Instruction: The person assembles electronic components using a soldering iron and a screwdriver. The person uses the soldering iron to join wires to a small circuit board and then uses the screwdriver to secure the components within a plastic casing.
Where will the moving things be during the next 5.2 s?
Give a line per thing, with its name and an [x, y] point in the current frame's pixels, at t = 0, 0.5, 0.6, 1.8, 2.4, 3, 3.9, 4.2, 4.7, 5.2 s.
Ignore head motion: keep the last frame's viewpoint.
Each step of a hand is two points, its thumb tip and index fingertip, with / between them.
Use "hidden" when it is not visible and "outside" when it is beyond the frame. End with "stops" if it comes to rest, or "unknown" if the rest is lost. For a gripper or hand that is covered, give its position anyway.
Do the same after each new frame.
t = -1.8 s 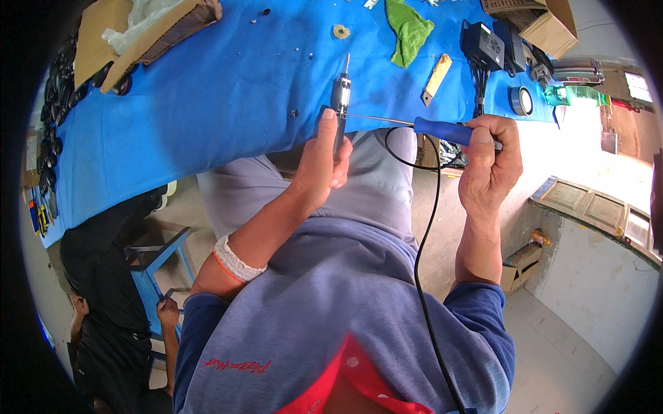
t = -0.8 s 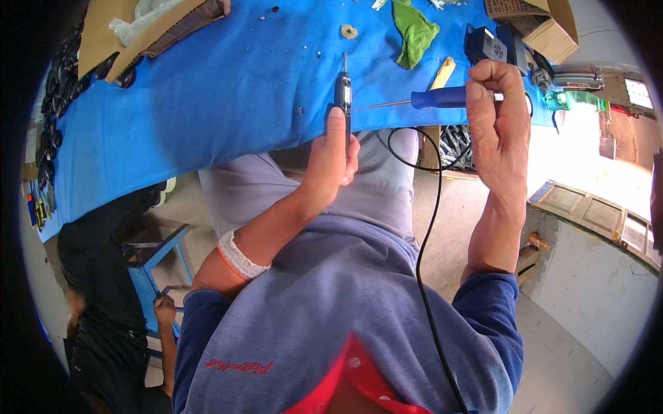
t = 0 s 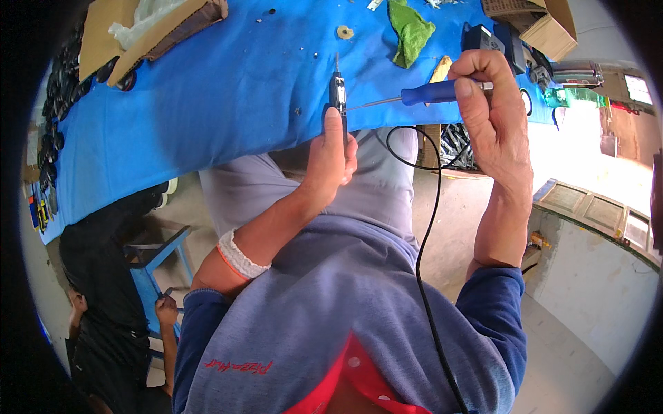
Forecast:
blue-handled screwdriver: [420, 95] [419, 93] [421, 97] [423, 100] [424, 102] [424, 105] [423, 107] [423, 107] [429, 111] [436, 111]
right hand: [458, 84]/[460, 69] [452, 76]/[463, 75] [458, 87]/[463, 77] [460, 87]/[464, 86] [461, 91]/[466, 94] [460, 96]/[464, 100] [465, 97]/[462, 100] [461, 98]/[463, 102] [475, 95]/[474, 108] [488, 97]/[474, 109]

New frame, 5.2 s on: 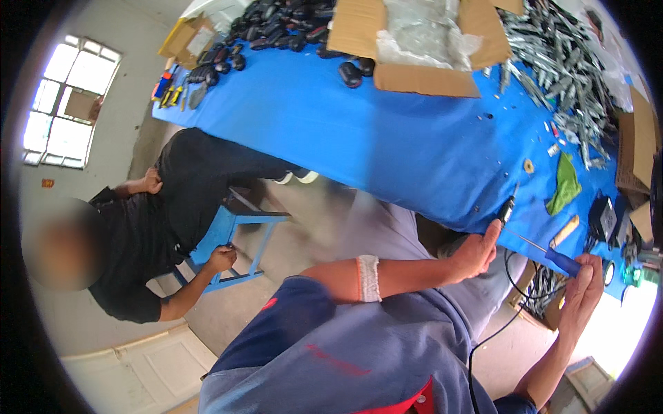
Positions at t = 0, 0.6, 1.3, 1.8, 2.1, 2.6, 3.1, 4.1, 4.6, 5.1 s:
right hand: [589, 262]/[576, 266] [577, 263]/[577, 261] [581, 265]/[579, 261] [581, 262]/[579, 266] [589, 261]/[579, 267] [583, 263]/[579, 262] [583, 262]/[579, 264] [586, 264]/[580, 264] [577, 260]/[576, 258] [576, 258]/[575, 257]

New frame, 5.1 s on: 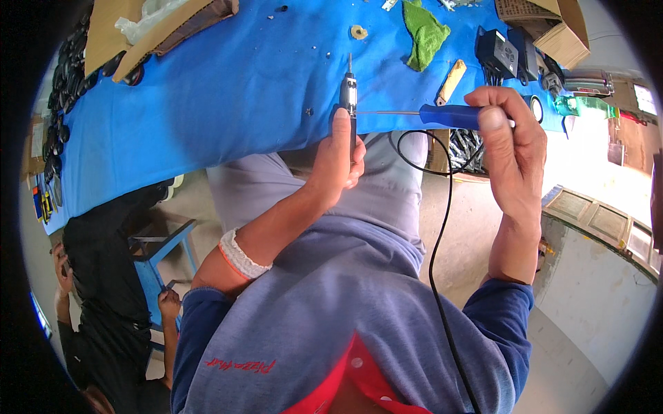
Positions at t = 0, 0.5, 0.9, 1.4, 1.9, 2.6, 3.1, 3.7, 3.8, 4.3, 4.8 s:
blue-handled screwdriver: [436, 114] [440, 112] [443, 109] [445, 109] [446, 109] [445, 112] [471, 60] [398, 48] stops
right hand: [477, 109]/[477, 107] [486, 103]/[483, 101] [485, 100]/[486, 101] [484, 106]/[486, 102] [481, 109]/[483, 97] [485, 130]/[478, 110] [495, 90]/[500, 72] [354, 110]/[358, 108] [350, 110]/[356, 109] stops

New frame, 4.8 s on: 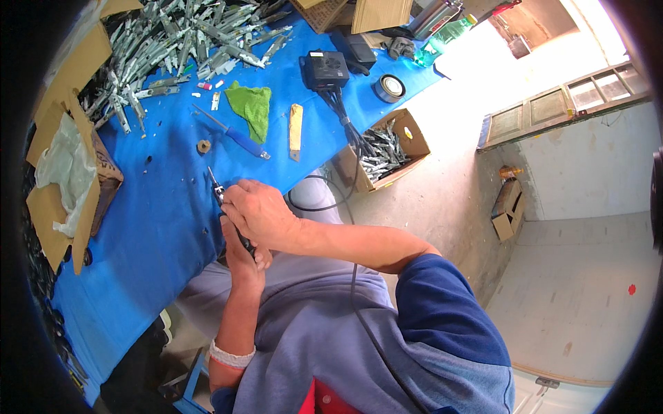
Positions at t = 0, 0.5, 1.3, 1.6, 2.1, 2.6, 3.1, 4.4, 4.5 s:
black and silver soldering iron: [225, 207] [230, 208] [232, 206] [231, 205] [233, 205] [237, 202] [238, 204] [242, 214] [243, 215]
left hand: [223, 218]/[251, 238] [224, 217]/[253, 242] [227, 214]/[257, 233] [227, 213]/[256, 238] [229, 212]/[260, 240] [231, 211]/[261, 237] [231, 213]/[264, 238] [230, 226]/[259, 259] [231, 228]/[261, 261]
right hand: [228, 211]/[235, 204] [244, 194]/[244, 192] [244, 208]/[244, 203] [242, 207]/[243, 202] [246, 207]/[242, 204] [67, 135]/[73, 125] [63, 150]/[69, 141] [231, 162]/[233, 168] [231, 164]/[232, 170]

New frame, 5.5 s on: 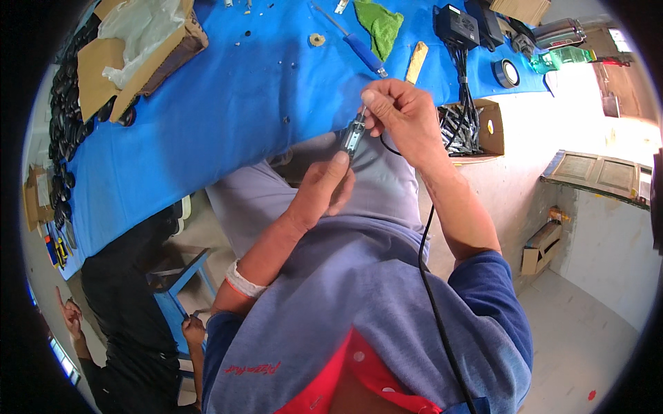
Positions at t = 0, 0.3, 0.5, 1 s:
left hand: [342, 152]/[344, 192] [341, 154]/[346, 197] [334, 148]/[344, 194] [337, 139]/[347, 188]

